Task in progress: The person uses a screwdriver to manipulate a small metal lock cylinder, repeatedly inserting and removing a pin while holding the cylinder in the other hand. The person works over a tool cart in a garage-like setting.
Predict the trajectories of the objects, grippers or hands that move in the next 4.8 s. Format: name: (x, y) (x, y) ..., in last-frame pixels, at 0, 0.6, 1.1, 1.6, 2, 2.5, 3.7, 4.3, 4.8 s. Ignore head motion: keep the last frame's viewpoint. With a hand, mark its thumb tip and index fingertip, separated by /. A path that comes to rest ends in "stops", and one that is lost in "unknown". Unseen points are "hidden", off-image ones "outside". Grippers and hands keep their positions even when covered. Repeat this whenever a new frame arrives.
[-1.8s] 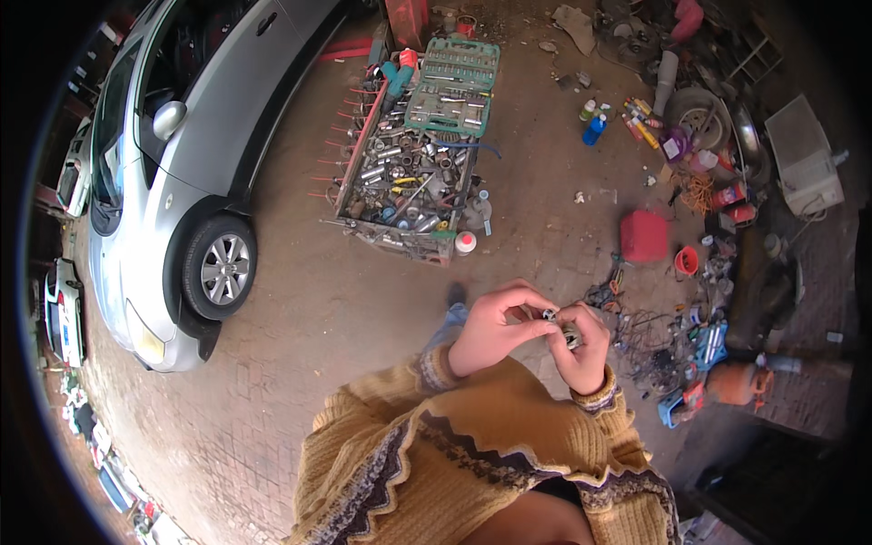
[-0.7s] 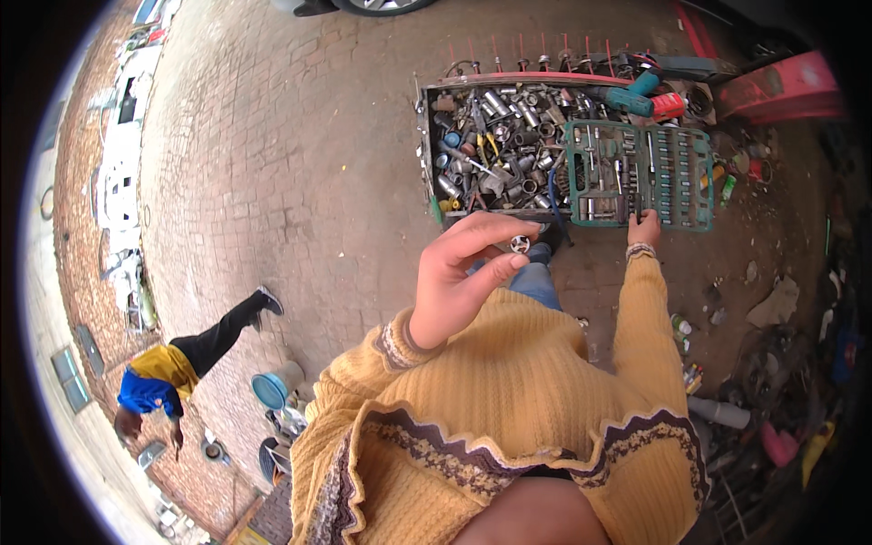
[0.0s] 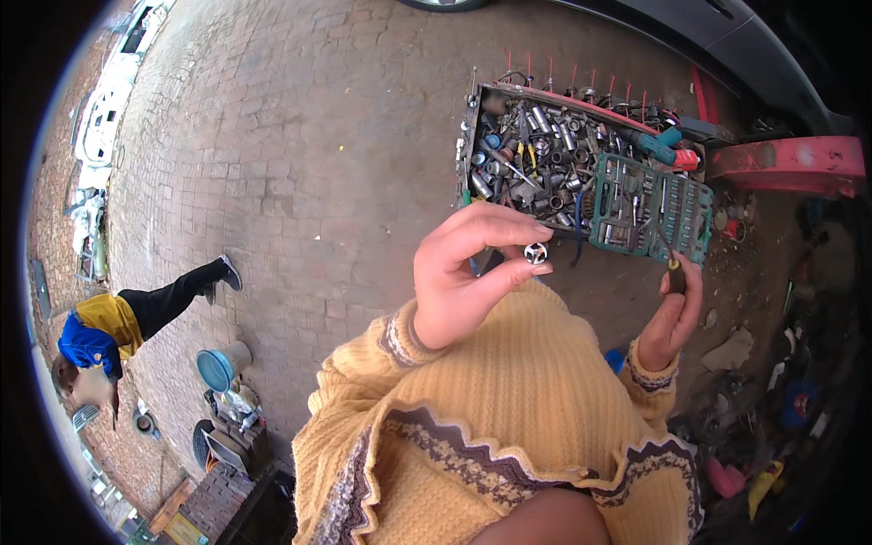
small metal lock cylinder: (535, 253) (464, 233) (489, 232) (490, 243) (496, 250) (518, 274) (506, 272) (504, 261) (544, 282)
black and yellow screwdriver with bent tip: (672, 259) (579, 260) (595, 269) (575, 267) (572, 266) (608, 270) (586, 288) (578, 281) (572, 292)
left hand: (535, 265)/(539, 235) (471, 249)/(457, 218) (501, 254)/(485, 217) (508, 266)/(487, 231) (511, 276)/(493, 242) (524, 300)/(517, 266) (520, 294)/(500, 266) (519, 284)/(495, 255) (550, 311)/(536, 281)
right hand: (675, 289)/(673, 258) (606, 281)/(614, 247) (616, 286)/(629, 260) (584, 292)/(592, 258) (574, 287)/(581, 254) (603, 295)/(622, 265) (590, 306)/(601, 275) (582, 311)/(587, 272) (581, 310)/(588, 279)

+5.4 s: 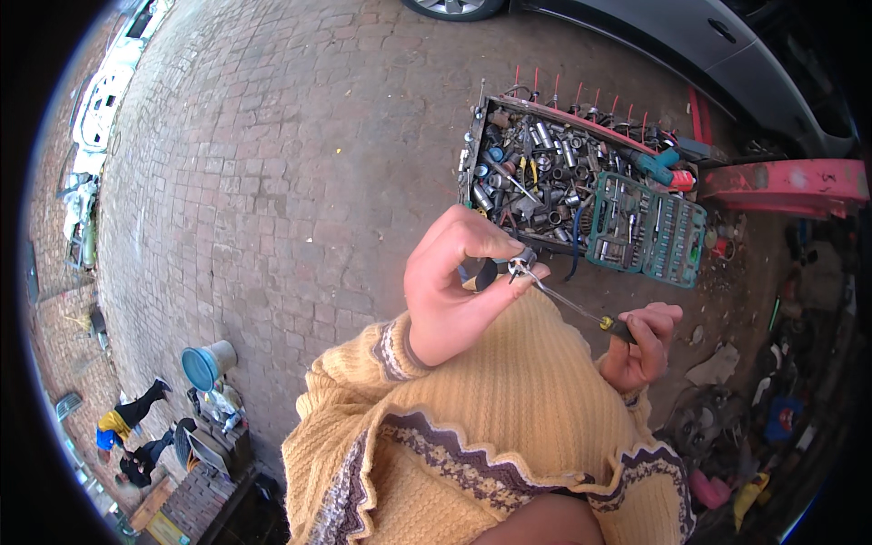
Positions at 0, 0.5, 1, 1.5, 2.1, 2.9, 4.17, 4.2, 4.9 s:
small metal lock cylinder: (519, 266) (521, 261) (522, 267) (520, 268) (519, 270) (519, 271) (536, 270) stops
left hand: (533, 274)/(508, 258) (528, 261)/(509, 249) (535, 272)/(506, 259) (535, 275)/(506, 263) (530, 271)/(507, 263) (527, 275)/(500, 267) (522, 276)/(526, 257) (521, 277)/(526, 257) (527, 276)/(534, 255)
right hand: (610, 327)/(623, 319) (610, 335)/(620, 327) (602, 326)/(614, 323) (606, 334)/(621, 328) (604, 339)/(612, 333) (588, 336)/(599, 314) (610, 339)/(615, 310) (609, 339)/(614, 310) (610, 331)/(617, 307)

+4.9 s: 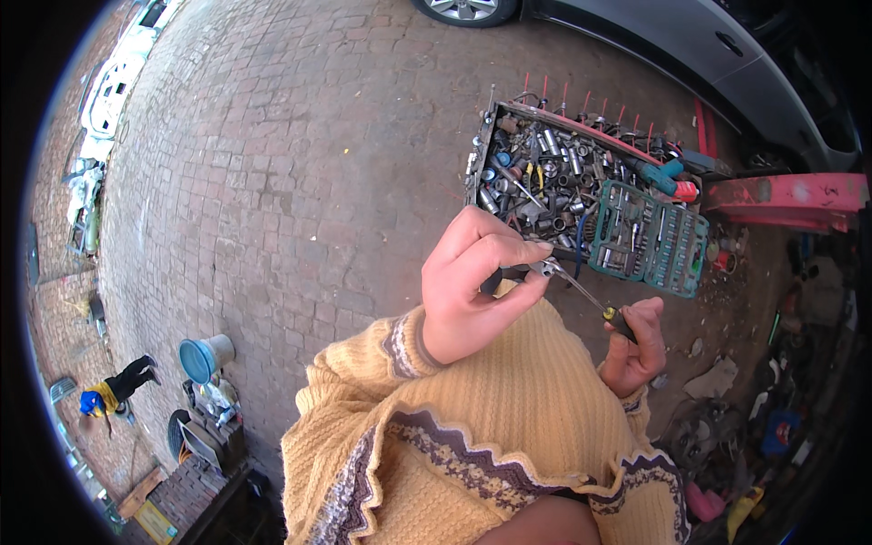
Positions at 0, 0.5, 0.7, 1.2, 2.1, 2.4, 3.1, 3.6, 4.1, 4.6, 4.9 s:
small metal lock cylinder: (544, 266) (540, 257) (541, 262) (542, 269) (534, 271) (535, 275) (542, 278) (541, 281) (549, 292) stops
left hand: (533, 273)/(541, 251) (545, 280)/(540, 245) (547, 282)/(541, 251) (550, 293)/(535, 259) (546, 291)/(525, 260) (546, 294)/(528, 263) (549, 296)/(529, 265) (546, 300)/(532, 274) (551, 312)/(541, 288) (557, 310)/(542, 286) (559, 305)/(545, 283)

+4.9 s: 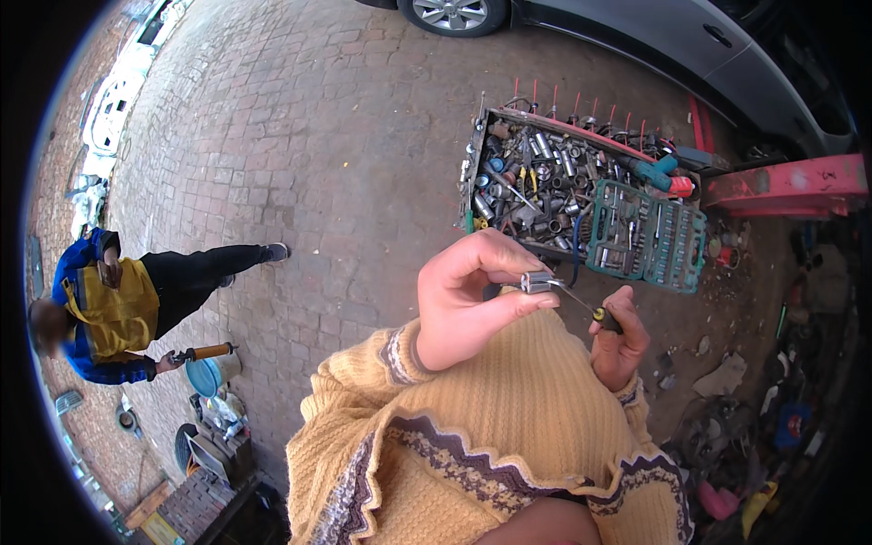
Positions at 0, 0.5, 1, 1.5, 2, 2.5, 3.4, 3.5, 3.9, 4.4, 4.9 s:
small metal lock cylinder: (537, 282) (543, 283) (548, 275) (561, 281) (583, 303) (595, 305) (578, 282) (578, 286) stops
black and yellow screwdriver with bent tip: (591, 308) (592, 305) (600, 298) (602, 305) (603, 320) (610, 318) (623, 303) (628, 319) (624, 340) stops
left hand: (543, 298)/(527, 276) (549, 305)/(536, 277) (555, 295)/(542, 267) (565, 306)/(560, 273) (588, 327)/(582, 292) (596, 327)/(600, 293) (585, 307)/(581, 273) (585, 306)/(576, 271) (580, 310)/(572, 281) (573, 300)/(577, 276) (570, 294)/(574, 272)
right hand: (595, 328)/(600, 306) (595, 320)/(598, 299) (608, 320)/(605, 293) (603, 324)/(608, 303) (604, 326)/(620, 307) (608, 334)/(613, 310) (618, 330)/(616, 301) (622, 334)/(628, 310) (638, 351)/(643, 340) (637, 354)/(643, 348) (638, 356)/(646, 339)

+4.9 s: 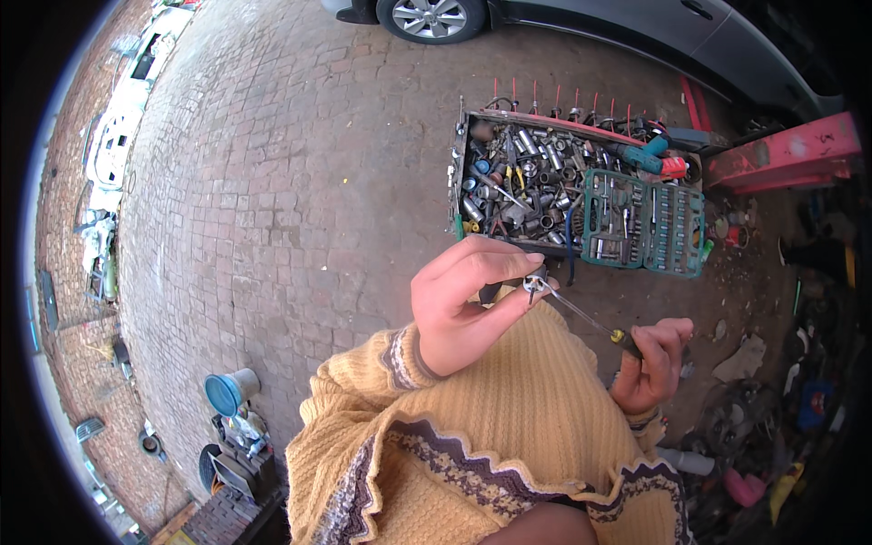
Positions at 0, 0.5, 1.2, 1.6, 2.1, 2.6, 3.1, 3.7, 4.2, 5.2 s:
black and yellow screwdriver with bent tip: (605, 328) (606, 332) (604, 339) (601, 339) (593, 336) (587, 329) (580, 323) (582, 319) (599, 340) (589, 340)
left hand: (531, 287)/(528, 264) (536, 289)/(530, 264) (527, 286)/(526, 261) (527, 288)/(530, 262) (529, 289)/(527, 266) (530, 287)/(525, 265) (529, 293)/(522, 267) (534, 285)/(529, 260) (537, 281)/(548, 251) (523, 292)/(523, 262)
right hand: (623, 347)/(628, 328) (621, 346)/(623, 324) (624, 346)/(624, 340) (622, 347)/(621, 344) (611, 341)/(612, 339) (599, 335)/(603, 325) (577, 339)/(586, 316) (570, 339)/(580, 312) (608, 345)/(610, 347) (598, 347)/(602, 349)

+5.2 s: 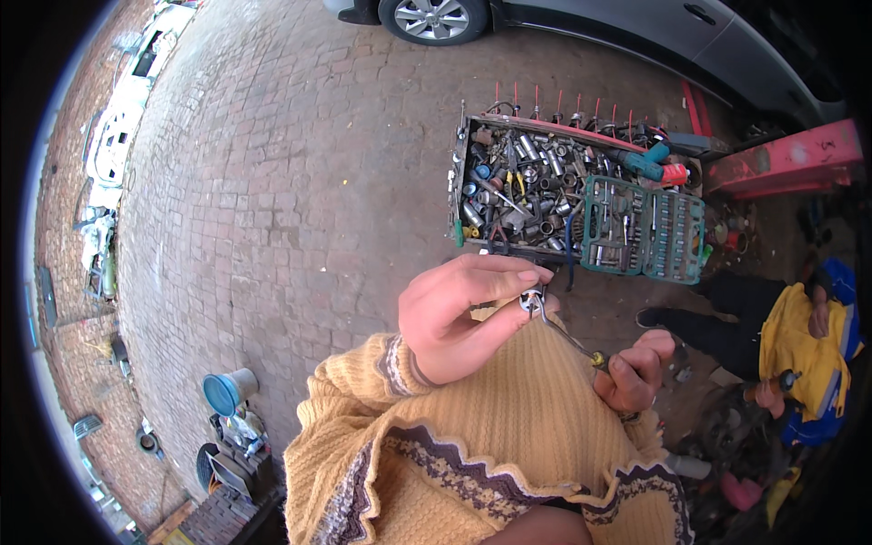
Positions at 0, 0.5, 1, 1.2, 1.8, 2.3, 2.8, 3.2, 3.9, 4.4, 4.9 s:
small metal lock cylinder: (531, 298) (526, 290) (517, 282) (516, 276) (565, 308) (531, 286) (476, 264) (482, 263) (519, 271) (467, 278) (499, 296)
black and yellow screwdriver with bent tip: (587, 352) (581, 346) (570, 340) (564, 335) (629, 366) (627, 312) (604, 257) (606, 241) (585, 195) (586, 165) hidden
left hand: (523, 306)/(523, 278) (526, 294)/(520, 272) (527, 292)/(514, 270) (530, 288)/(518, 268) (566, 320)/(570, 290) (530, 300)/(531, 265) (484, 282)/(486, 254) (490, 279)/(495, 252) (517, 291)/(517, 268) (469, 297)/(466, 274) (494, 311)/(505, 280)
right hand: (596, 358)/(599, 361) (578, 358)/(592, 346) (574, 356)/(585, 342) (580, 348)/(585, 335) (628, 383)/(644, 369) (623, 349)/(636, 322) (595, 272)/(602, 253) (597, 252)/(608, 236) (578, 200)/(583, 190) (579, 173)/(586, 160) (559, 226)/(556, 205)

